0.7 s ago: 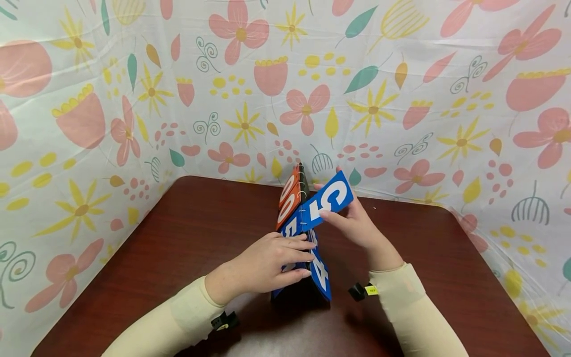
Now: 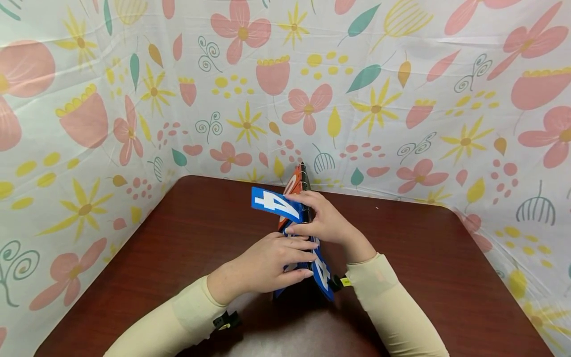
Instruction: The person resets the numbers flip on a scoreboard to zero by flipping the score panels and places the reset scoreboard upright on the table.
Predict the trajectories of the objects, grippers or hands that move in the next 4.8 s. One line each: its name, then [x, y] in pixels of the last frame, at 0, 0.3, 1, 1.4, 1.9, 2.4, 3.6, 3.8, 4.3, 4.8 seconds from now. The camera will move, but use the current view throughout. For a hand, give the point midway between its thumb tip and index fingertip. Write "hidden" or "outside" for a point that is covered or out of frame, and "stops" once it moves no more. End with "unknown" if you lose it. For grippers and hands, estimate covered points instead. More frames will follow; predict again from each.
blue number card (5/4): [277, 205] [274, 209] [274, 227] [289, 229] [293, 227] stops
blue number card (4/3): [315, 237] [315, 237] [315, 237] [315, 237] [315, 237] [315, 237] [325, 239] [326, 236] [326, 230] [336, 225]
left hand: [324, 266] [324, 266] [324, 267] [324, 267] [324, 267] [327, 278] [324, 269] stops
right hand: [296, 212] [296, 217] [299, 216] [304, 223] [314, 204] [327, 222] [335, 233] [335, 231] [336, 222] [348, 210]

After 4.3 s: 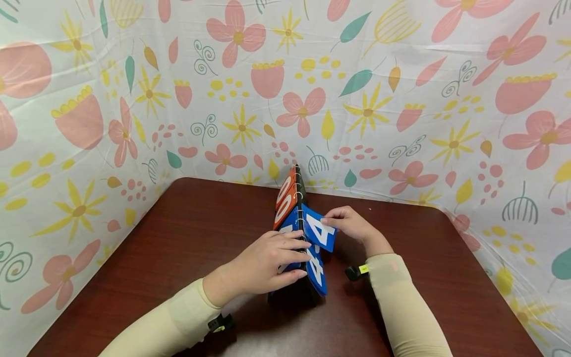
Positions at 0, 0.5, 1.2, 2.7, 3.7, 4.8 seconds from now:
blue number card (4/3): [319, 229] [329, 224] [331, 206] [302, 195] [283, 193] [287, 227]
right hand: [330, 222] [342, 210] [351, 189] [316, 197] [299, 204] [319, 211]

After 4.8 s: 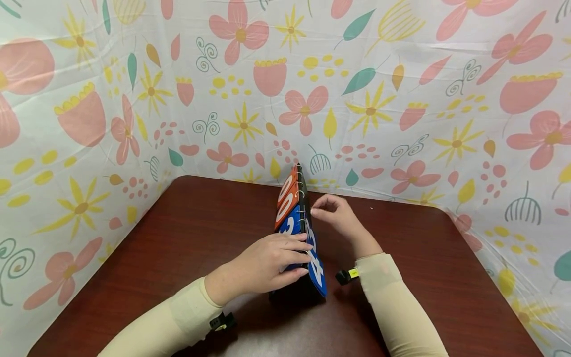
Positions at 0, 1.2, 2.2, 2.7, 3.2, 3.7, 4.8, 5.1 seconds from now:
blue number card (3/2): [310, 233] [319, 236] [334, 213] [331, 210] [321, 202] [300, 196] [270, 224] [270, 225]
right hand: [321, 210] [328, 230] [351, 196] [344, 193] [346, 184] [314, 191] [298, 213] [301, 215]

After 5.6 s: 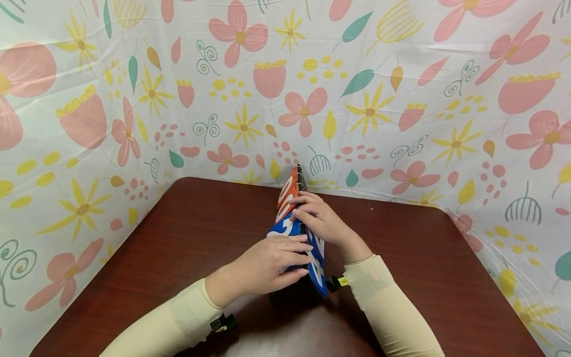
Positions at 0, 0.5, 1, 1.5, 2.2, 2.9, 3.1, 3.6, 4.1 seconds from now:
blue number card (2/1): [317, 245] [317, 245] [313, 239] [321, 239] [332, 216] [318, 202] [309, 199] [290, 201] [270, 208]
right hand: [305, 216] [322, 218] [325, 235] [334, 232] [350, 201] [331, 195] [325, 196] [305, 206] [297, 219]

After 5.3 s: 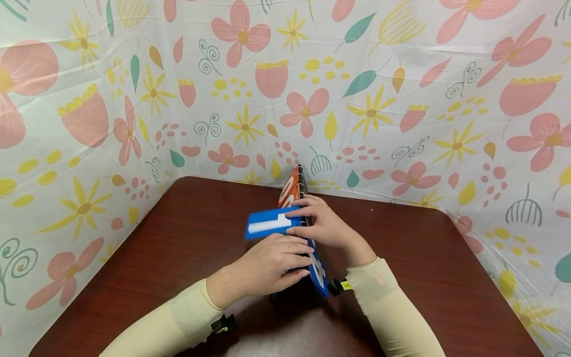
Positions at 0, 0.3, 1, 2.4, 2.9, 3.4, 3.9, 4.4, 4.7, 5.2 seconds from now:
blue number card (2/1): [272, 223] [289, 224] [291, 227] [291, 227] [291, 227] [291, 227] hidden hidden hidden hidden
blue number card (1/0): hidden hidden [312, 239] [334, 218] [329, 204] [314, 196] [271, 209] [275, 224] [291, 230] [287, 233]
right hand: [298, 224] [303, 227] [321, 230] [351, 200] [348, 192] [316, 201] [299, 217] [299, 224] stops

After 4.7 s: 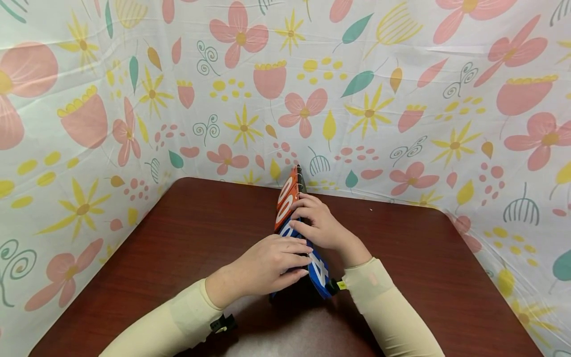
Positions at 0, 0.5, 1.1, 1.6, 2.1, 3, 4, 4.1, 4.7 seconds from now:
blue number card (4): [320, 274] [320, 274] [320, 274] [320, 274] [320, 274] [316, 268] [338, 241] [339, 236] [317, 233]
left hand: [318, 268] [319, 266] [307, 216] [310, 188] [310, 187] unknown
right hand: [301, 225] [301, 224] [312, 212] [325, 251] [325, 276] [325, 272] [351, 242] [353, 235] [337, 211]

